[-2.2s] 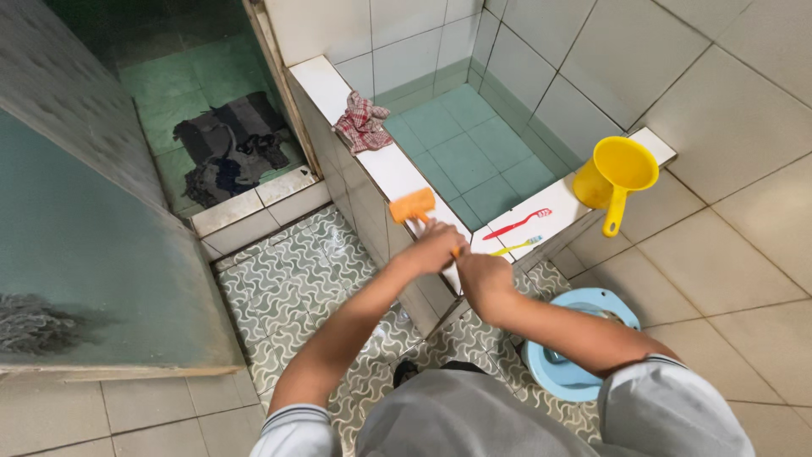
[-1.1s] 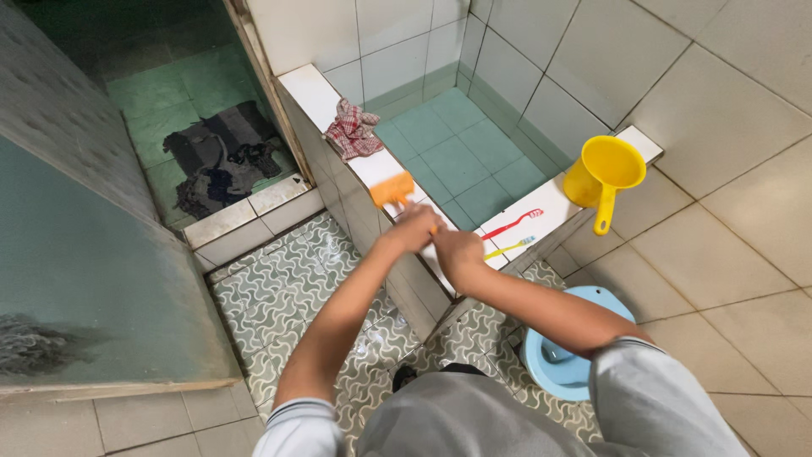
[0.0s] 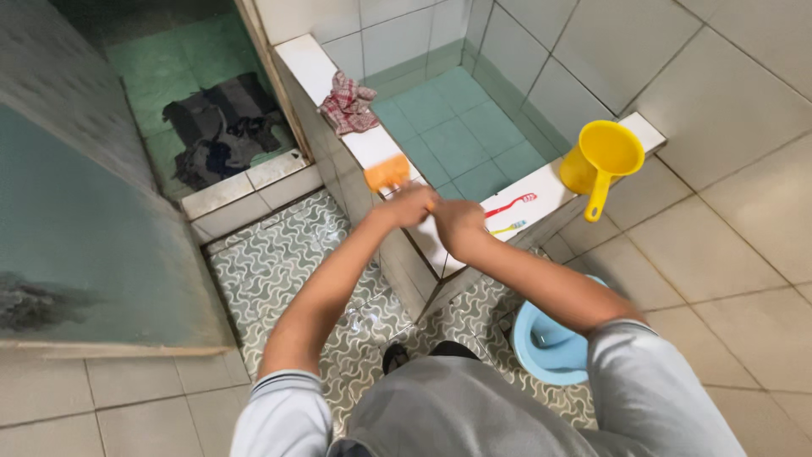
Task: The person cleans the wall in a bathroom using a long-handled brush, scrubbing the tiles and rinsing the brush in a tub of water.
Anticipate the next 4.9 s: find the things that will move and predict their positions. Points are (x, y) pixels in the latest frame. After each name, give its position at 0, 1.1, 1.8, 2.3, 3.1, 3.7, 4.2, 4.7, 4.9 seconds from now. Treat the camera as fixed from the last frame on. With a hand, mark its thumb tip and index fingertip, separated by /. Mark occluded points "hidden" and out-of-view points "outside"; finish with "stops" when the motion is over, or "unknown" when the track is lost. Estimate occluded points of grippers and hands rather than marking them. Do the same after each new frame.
orange long-handled scrub brush: (396, 185) (457, 207) (477, 192) (457, 191) (405, 151) (397, 151) (395, 151) (405, 159) (413, 185)
left hand: (426, 213)/(436, 212) (488, 231)/(487, 229) (497, 219)/(500, 214) (478, 220)/(484, 218) (428, 184)/(433, 181) (422, 180)/(431, 176) (426, 182)/(428, 180) (434, 198)/(437, 195) (438, 218)/(446, 215)
right hand: (450, 222)/(446, 223) (519, 250)/(505, 236) (528, 241)/(515, 215) (523, 236)/(506, 218) (449, 194)/(445, 191) (452, 189)/(445, 186) (443, 200)/(432, 180) (455, 219)/(441, 184) (481, 235)/(456, 198)

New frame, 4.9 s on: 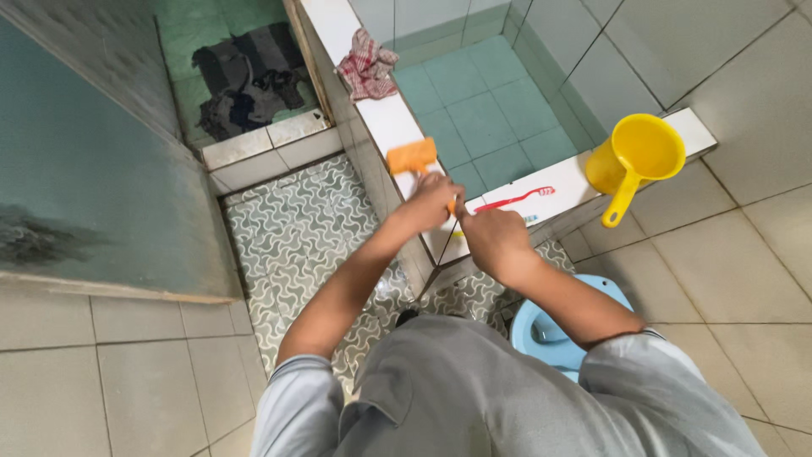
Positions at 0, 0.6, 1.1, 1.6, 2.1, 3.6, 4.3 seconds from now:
orange long-handled scrub brush: (421, 171) (423, 173) (417, 177) (405, 123) (417, 176) (415, 168) (407, 159)
left hand: (444, 208)/(453, 207) (449, 211)/(459, 209) (446, 215)/(455, 213) (432, 166)/(435, 159) (442, 222)/(449, 218) (443, 214)/(457, 206) (435, 201)/(438, 198)
right hand: (484, 235)/(463, 192) (492, 239)/(466, 206) (492, 246)/(462, 213) (444, 196)/(436, 163) (473, 254)/(454, 215) (482, 255)/(455, 209) (449, 238)/(438, 192)

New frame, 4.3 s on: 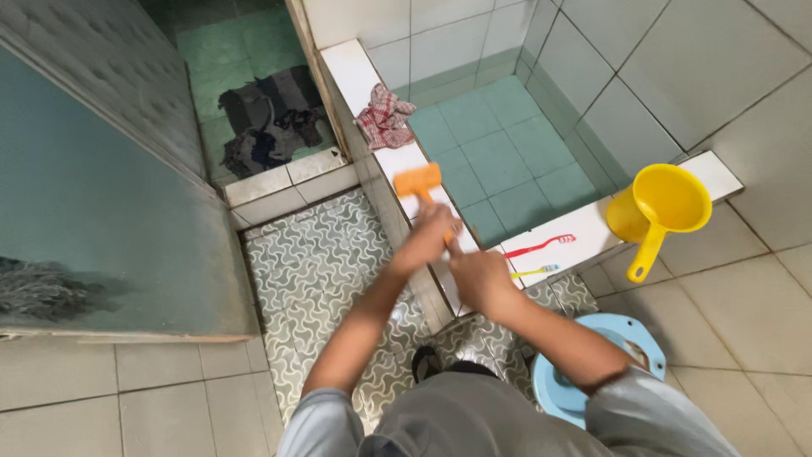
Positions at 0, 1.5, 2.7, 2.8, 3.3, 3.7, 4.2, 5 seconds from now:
orange long-handled scrub brush: (426, 198) (419, 190) (452, 240) (450, 234) (426, 335) (577, 399) outside outside
left hand: (454, 237)/(457, 234) (447, 230)/(449, 226) (482, 275)/(476, 276) (477, 267)/(469, 267) (463, 345)/(451, 344) (615, 445)/(607, 439) (811, 406)/outside outside
right hand: (472, 277)/(459, 231) (473, 273)/(454, 229) (506, 326)/(496, 280) (495, 307)/(488, 274) (497, 410)/(478, 374) outside/(619, 453) (802, 453)/(801, 441) outside

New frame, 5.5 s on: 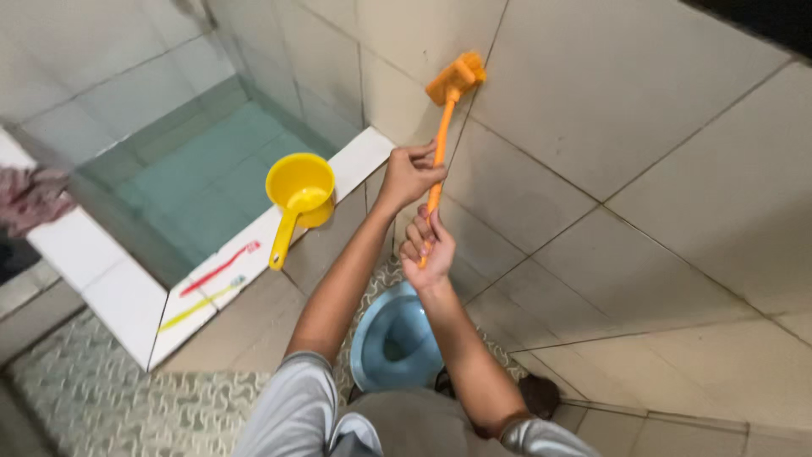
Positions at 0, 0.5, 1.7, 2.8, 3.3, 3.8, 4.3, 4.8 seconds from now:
orange long-handled scrub brush: (443, 129) (416, 120) (400, 148) (438, 122) (445, 135) (439, 144) (438, 141) (451, 151)
left hand: (442, 169)/(436, 142) (421, 142)/(406, 125) (401, 185)/(395, 163) (444, 166)/(435, 147) (455, 182)/(444, 150) (440, 194)/(435, 158) (432, 189)/(432, 155) (444, 197)/(448, 161)
right hand: (438, 210)/(427, 213) (435, 179)/(430, 187) (390, 206)/(390, 216) (434, 201)/(430, 212) (432, 221)/(428, 216) (423, 228)/(412, 224) (418, 229)/(405, 225) (417, 237)/(405, 237)

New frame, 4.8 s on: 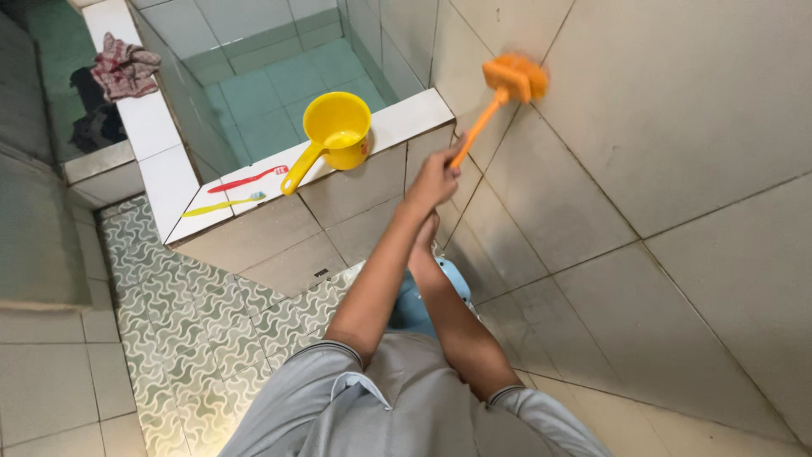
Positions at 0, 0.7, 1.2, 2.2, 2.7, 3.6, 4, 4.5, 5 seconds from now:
orange long-handled scrub brush: (480, 124) (475, 142) (471, 115) (520, 101) (487, 99) (462, 80) (458, 48) (458, 76) (438, 84)
left hand: (455, 169)/(467, 131) (453, 190)/(462, 152) (450, 165)/(464, 119) (477, 153)/(507, 107) (453, 153)/(472, 104) (459, 122)/(455, 72) (466, 73)/(450, 31) (469, 105)/(458, 79) (453, 111)/(443, 83)
right hand: (425, 204)/(414, 201) (424, 208)/(414, 207) (423, 189)/(420, 201) (440, 180)/(429, 176) (426, 181)/(423, 196) (433, 158)/(435, 172) (467, 117)/(468, 136) (479, 134)/(478, 144) (438, 132)/(444, 152)

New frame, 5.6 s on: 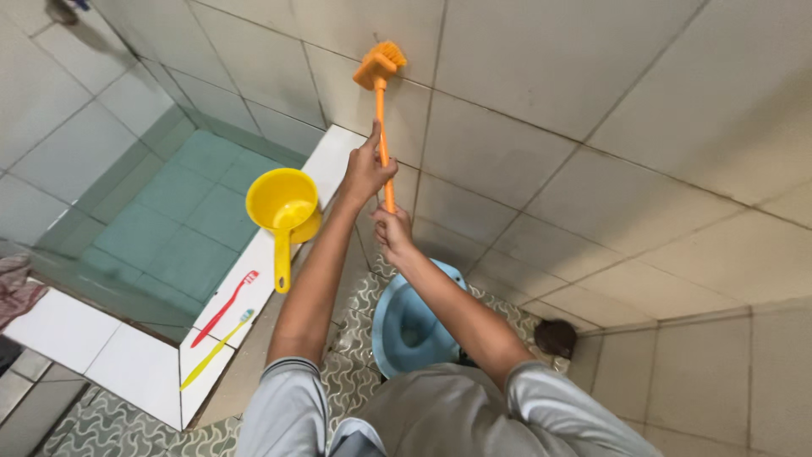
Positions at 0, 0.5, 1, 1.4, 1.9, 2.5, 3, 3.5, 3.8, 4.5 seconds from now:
orange long-handled scrub brush: (381, 117) (422, 106) (438, 103) (423, 90) (424, 123) (382, 192) (355, 169) (361, 182) (365, 190) (358, 180)
left hand: (392, 159)/(372, 117) (423, 160)/(422, 110) (454, 159)/(439, 110) (438, 102)/(404, 90) (434, 133)/(404, 123) (401, 188)/(375, 187) (385, 178)/(378, 160) (391, 192)/(387, 193) (406, 206)/(398, 207) (401, 198)/(393, 193)
right hand: (374, 210)/(382, 209) (388, 208)/(389, 201) (429, 222)/(438, 214) (455, 118)/(471, 123) (459, 164)/(470, 164) (435, 216)/(429, 220) (405, 184)/(402, 180) (404, 201)/(401, 200) (422, 218)/(414, 204) (413, 213)/(405, 196)

